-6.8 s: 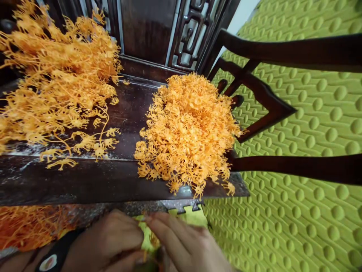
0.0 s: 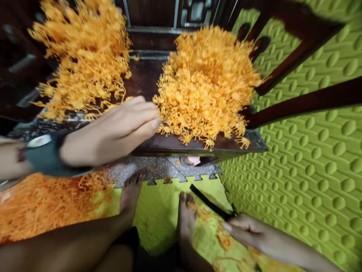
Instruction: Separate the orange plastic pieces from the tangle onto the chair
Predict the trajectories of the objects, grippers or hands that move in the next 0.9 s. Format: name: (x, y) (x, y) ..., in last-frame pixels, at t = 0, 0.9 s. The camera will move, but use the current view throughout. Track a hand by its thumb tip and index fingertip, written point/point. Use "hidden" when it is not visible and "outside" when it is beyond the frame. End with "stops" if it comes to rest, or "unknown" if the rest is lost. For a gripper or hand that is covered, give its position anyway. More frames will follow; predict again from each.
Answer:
bunch of orange plastic scraps: (222, 236) (178, 228)
left hand: (161, 127)/(148, 140) (187, 231)/(183, 213)

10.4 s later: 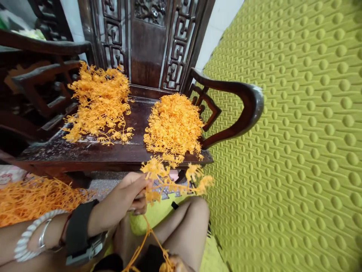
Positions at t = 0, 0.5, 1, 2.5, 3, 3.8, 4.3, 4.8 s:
branching orange plastic sprig: (164, 185) (172, 190) (108, 137) (151, 177) (149, 196) (117, 147) (110, 144) (108, 147)
handful of small orange plastic pieces: hidden hidden (202, 192) hidden hidden (199, 202) (192, 181) (184, 173)
left hand: (161, 177)/(145, 190) (163, 181)/(156, 187) (122, 146)/(111, 155) (137, 168)/(127, 180) (140, 173)/(136, 182) (106, 152)/(88, 175) (96, 147)/(81, 174) (102, 151)/(89, 175)

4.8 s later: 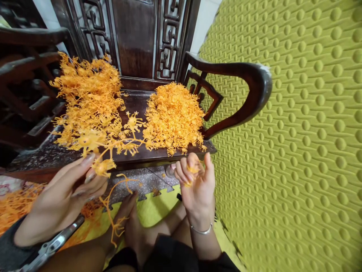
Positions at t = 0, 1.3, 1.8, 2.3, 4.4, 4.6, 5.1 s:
branching orange plastic sprig: (105, 151) (133, 160) (144, 178) (126, 165) (124, 154) (126, 155) (106, 140)
handful of small orange plastic pieces: (191, 171) hidden hidden hidden hidden hidden (178, 113)
left hand: (98, 156)/(87, 185) (135, 177)/(137, 187) (139, 188)/(125, 210) (118, 170)/(115, 192) (118, 182)/(132, 173) (123, 186)/(138, 169) (111, 159)/(122, 164)
right hand: (206, 152)/(194, 170) (157, 179)/(141, 185) (158, 177)/(159, 205) unknown

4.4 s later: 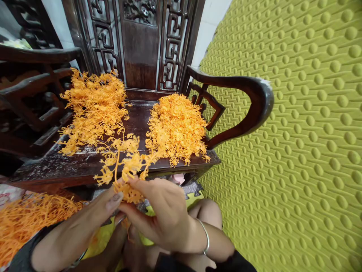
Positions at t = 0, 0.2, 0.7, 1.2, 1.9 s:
branching orange plastic sprig: (126, 166) (127, 168) (109, 152) (104, 151) (133, 181)
left hand: (118, 197)/(132, 186) (123, 202)/(139, 182) (112, 172)/(123, 177) (114, 175)/(125, 177) (121, 196)/(120, 222)
right hand: (122, 207)/(128, 183) (139, 198)/(133, 188) (178, 123)/(170, 120) (170, 129)/(166, 121) (139, 205)/(147, 202)

